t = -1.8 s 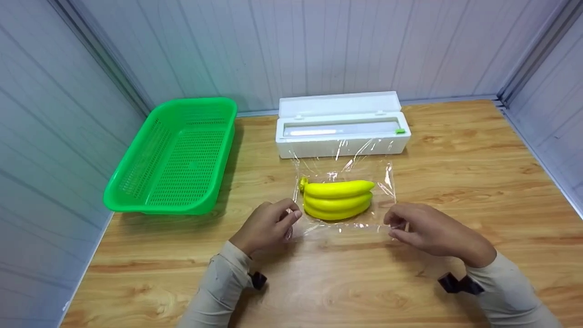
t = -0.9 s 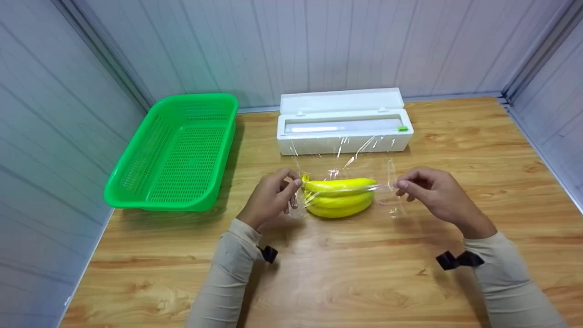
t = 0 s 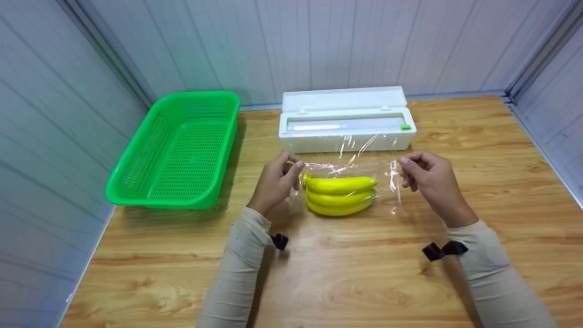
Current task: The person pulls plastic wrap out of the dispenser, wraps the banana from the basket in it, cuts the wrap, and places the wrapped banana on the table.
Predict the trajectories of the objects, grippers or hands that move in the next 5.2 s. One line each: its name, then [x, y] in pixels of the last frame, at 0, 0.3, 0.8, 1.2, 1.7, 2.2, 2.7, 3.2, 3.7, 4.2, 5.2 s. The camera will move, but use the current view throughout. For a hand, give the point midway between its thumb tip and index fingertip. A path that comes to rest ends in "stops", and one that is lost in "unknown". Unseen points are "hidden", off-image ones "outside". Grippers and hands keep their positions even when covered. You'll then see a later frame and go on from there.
left hand: [300, 163] [298, 162] [299, 159] [298, 158] [298, 157] [300, 160] [303, 162] [304, 164] [305, 168] [303, 167] [344, 184]
right hand: [397, 160] [392, 158] [385, 161] [386, 162] [384, 164] [383, 168] [385, 167] [382, 172] [381, 174] [376, 177] [363, 179]

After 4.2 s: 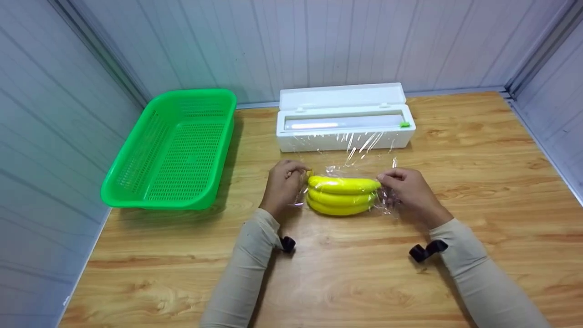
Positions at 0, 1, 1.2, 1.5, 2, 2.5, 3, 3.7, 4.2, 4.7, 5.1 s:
left hand: [301, 167] [343, 184] stops
right hand: [375, 176] [362, 178] [357, 182] [358, 182] [377, 186] [378, 197] [380, 208] [384, 196] [385, 193] [383, 186] [383, 185]

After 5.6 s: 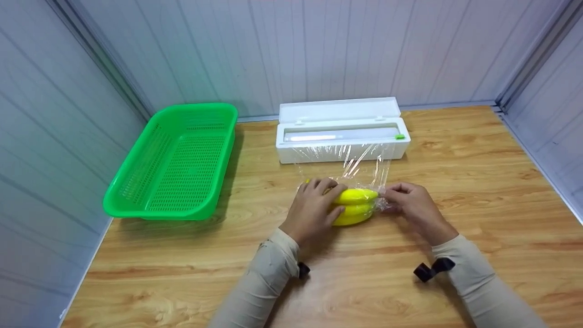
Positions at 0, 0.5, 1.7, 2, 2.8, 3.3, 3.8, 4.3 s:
left hand: [344, 195] [344, 195] [344, 195] [344, 195] [342, 191] [343, 190] [350, 181] unknown
right hand: [379, 192] [379, 190] [377, 189] [380, 184] [396, 158] [400, 144] [397, 140] unknown

